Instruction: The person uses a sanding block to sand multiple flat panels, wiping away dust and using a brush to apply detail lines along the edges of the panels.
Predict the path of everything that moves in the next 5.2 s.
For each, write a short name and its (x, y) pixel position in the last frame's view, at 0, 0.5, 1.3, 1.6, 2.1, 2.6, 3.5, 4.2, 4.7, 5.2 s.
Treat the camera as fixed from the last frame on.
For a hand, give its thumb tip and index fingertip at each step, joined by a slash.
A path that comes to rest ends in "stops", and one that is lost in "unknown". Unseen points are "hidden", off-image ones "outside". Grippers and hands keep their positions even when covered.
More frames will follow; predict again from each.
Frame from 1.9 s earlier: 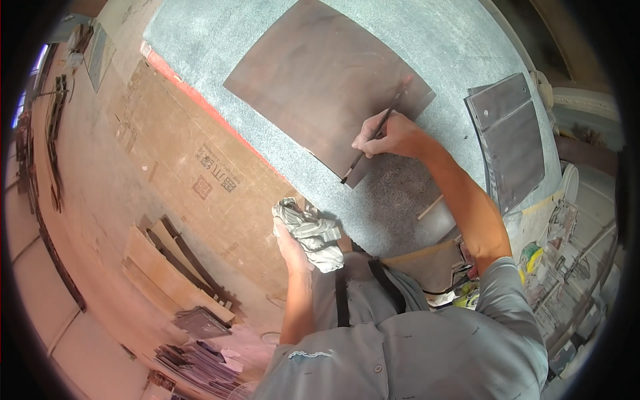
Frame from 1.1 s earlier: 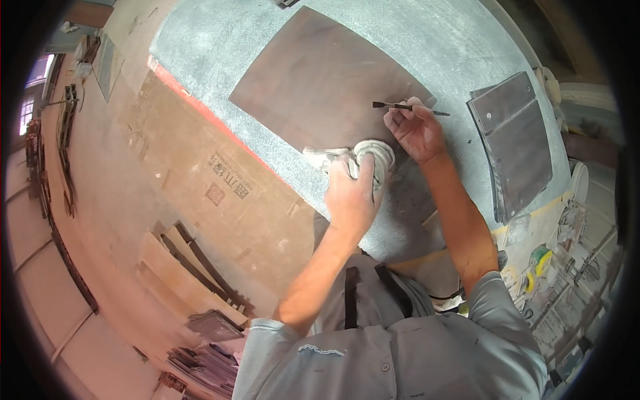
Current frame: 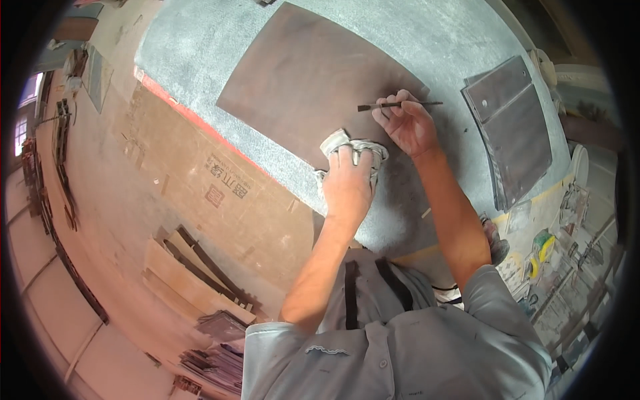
thin detail brush: (399, 104) (405, 103) (361, 98) (289, 76) (273, 71) (275, 66) (336, 59) (382, 75) (423, 114) (442, 142)
crumpled striped rag: (350, 160) (332, 132) (225, 131) (241, 156) (249, 165) (250, 164) (229, 123) (327, 158) (326, 123) (290, 132)
left hand: (368, 174)/(366, 157) (356, 141)/(346, 124) (211, 98)/(205, 110) (223, 132)/(221, 133) (231, 144)/(233, 146) (230, 143)/(233, 147) (224, 100)/(214, 104) (340, 171)/(344, 158) (346, 119)/(333, 112) (299, 128)/(283, 123)
right hand: (407, 104)/(403, 101) (388, 104)/(383, 108) (356, 101)/(352, 99) (280, 88)/(280, 89) (264, 88)/(266, 89) (265, 86)/(266, 86) (334, 54)/(337, 57) (388, 71)/(392, 77) (428, 111)/(429, 108) (458, 149)/(456, 141)

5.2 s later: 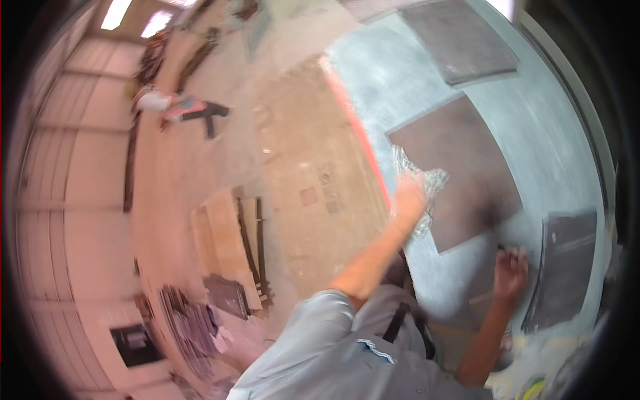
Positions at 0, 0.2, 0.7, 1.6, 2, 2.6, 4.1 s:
thin detail brush: (512, 251) (496, 261) (461, 315) outside (511, 388) stops
crumpled striped rag: (420, 188) (429, 240) (375, 253) outside (525, 382) (519, 383) (519, 383)
flat brown panel: (456, 170) (456, 170) (456, 170) (456, 170) (456, 170) (456, 170) (483, 178)
pale sanding block: hidden hidden (488, 311) (488, 311) (488, 311) (488, 311) (516, 254)
left hand: (426, 189)/(418, 179) (449, 255)/(454, 243) (376, 228)/(388, 235) (464, 381)/(470, 369) (428, 268)/(423, 275) (367, 282)/(362, 286) (449, 111)/(434, 114)
right hand: (520, 261)/(521, 255) (500, 261)/(500, 259) (446, 310)/(445, 303) outside (502, 392)/(519, 388) (495, 396)/(504, 392) (517, 265)/(518, 247)

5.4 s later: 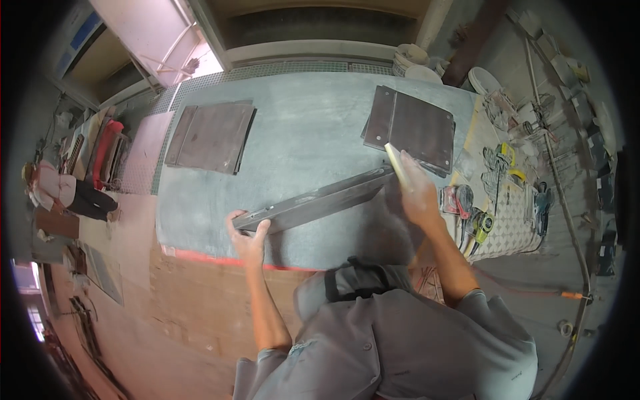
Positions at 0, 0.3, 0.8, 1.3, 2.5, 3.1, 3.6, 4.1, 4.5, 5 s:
flat brown panel: (318, 202) (328, 192) (321, 201) (311, 209) (297, 204) (309, 207) (292, 204) (307, 204) (302, 202) (293, 198)
pale sanding block: (398, 166) (380, 186) (371, 194) (381, 190) (301, 212) (268, 206) (378, 183) (285, 199) (413, 174) (392, 165)
left hand: (267, 221)/(244, 213) (339, 202)/(316, 189) (372, 190)/(354, 181) (378, 181)/(376, 176) (262, 214)/(242, 209) (255, 209)/(236, 208) (259, 205)/(237, 204) (245, 194)/(234, 199) (297, 183)/(281, 188) (341, 197)/(323, 190)
right hand: (402, 181)/(402, 152) (377, 201)/(379, 192) (371, 204)/(374, 197) (374, 199)/(374, 192) (313, 215)/(307, 209) (269, 226)/(248, 200) (379, 196)/(365, 167) (297, 219)/(271, 193) (399, 169)/(401, 150) (376, 193)/(376, 190)

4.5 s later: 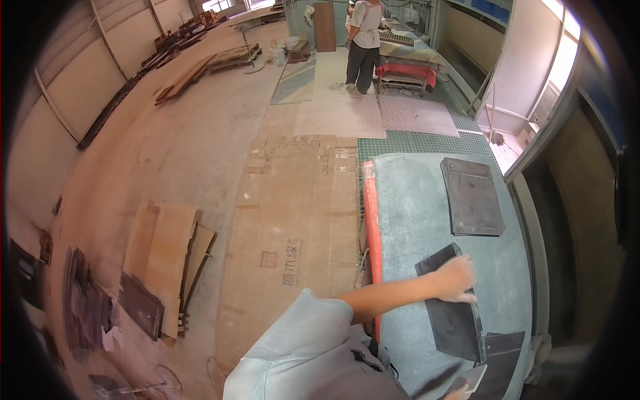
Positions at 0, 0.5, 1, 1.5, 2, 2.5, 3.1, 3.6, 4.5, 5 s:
flat brown panel: (453, 305) (453, 296) (467, 319) (468, 328) (471, 305) (447, 274) (471, 363) (493, 368) stops
flat brown panel: (472, 196) (472, 196) (472, 196) (472, 196) (472, 196) (472, 196) (472, 196) (472, 196) (467, 201) (443, 235)
pale sanding block: (468, 382) (467, 364) (460, 353) (431, 349) (435, 384) (420, 366) (454, 396) outside (420, 358) (422, 361)
left hand: (470, 299)/(462, 286) (456, 334)/(460, 319) (458, 333)/(461, 308) (455, 335)/(461, 310) (463, 284)/(460, 262) (419, 241)/(429, 253) (461, 334)/(457, 341) (468, 365)/(461, 370) (445, 218)/(440, 223) (419, 258)/(414, 264)
right hand: (475, 371)/(488, 367) (445, 358)/(444, 356) (445, 355)/(470, 351) (428, 344)/(426, 344) (420, 391)/(432, 392) (410, 379)/(423, 374) outside/(451, 397) outside (414, 356)/(425, 361) (427, 356)/(423, 359)

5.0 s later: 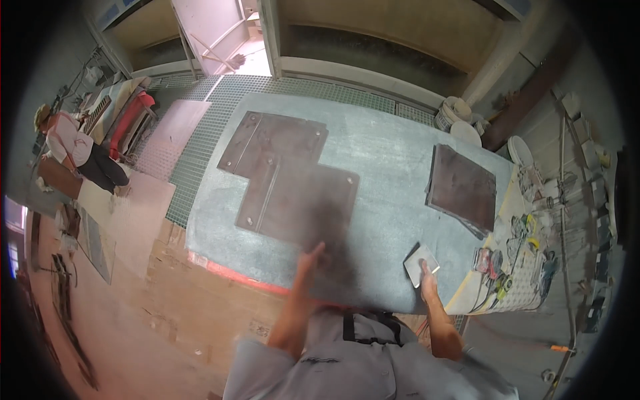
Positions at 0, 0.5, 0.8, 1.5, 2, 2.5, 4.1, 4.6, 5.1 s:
flat brown panel: (298, 202) (359, 264) (373, 264) (376, 259) (375, 263) (374, 261) (357, 266) (351, 266) (349, 265)
pale sanding block: (420, 265) (397, 257) (394, 293) (387, 231) (387, 264) (383, 273) (361, 296) (334, 230) (310, 255)
left hand: (312, 238)/(315, 244) (342, 296)/(346, 305) (350, 262)/(337, 250) (358, 259)/(345, 238) (359, 257)/(345, 236) (358, 257)/(344, 236) (325, 295)/(291, 282) (315, 296)/(293, 294) (305, 305)/(302, 298)
right hand: (418, 262)/(418, 261) (397, 270)/(403, 250) (396, 303)/(405, 281) (387, 252)/(397, 231) (385, 284)/(398, 263) (382, 283)/(396, 264) (357, 288)/(347, 275) (332, 245)/(324, 229) (313, 260)/(301, 252)

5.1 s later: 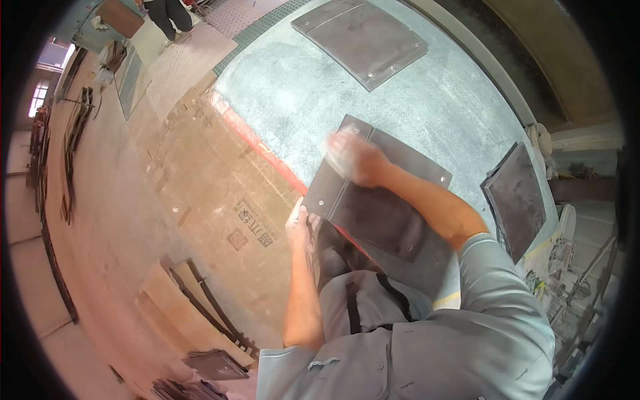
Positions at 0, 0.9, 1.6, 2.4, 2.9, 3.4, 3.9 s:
flat brown panel: (378, 187) (375, 188) (399, 164) (416, 181) (400, 166) (379, 174) (375, 176)
pale sanding block: (342, 152) (431, 185) (462, 160) (347, 154) (490, 201) (449, 222) (432, 174)
left hand: (302, 206)/(304, 198) (307, 196)/(303, 193) (316, 140)/(308, 127) (348, 159)/(330, 135) (344, 159)/(332, 145) (338, 174)/(312, 140) (332, 181)/(308, 148)
right hand: (342, 160)/(334, 144) (419, 190)/(430, 174) (480, 183)/(467, 166) (342, 183)/(348, 141) (496, 208)/(490, 194) (436, 236)/(452, 215) (415, 189)/(432, 169)

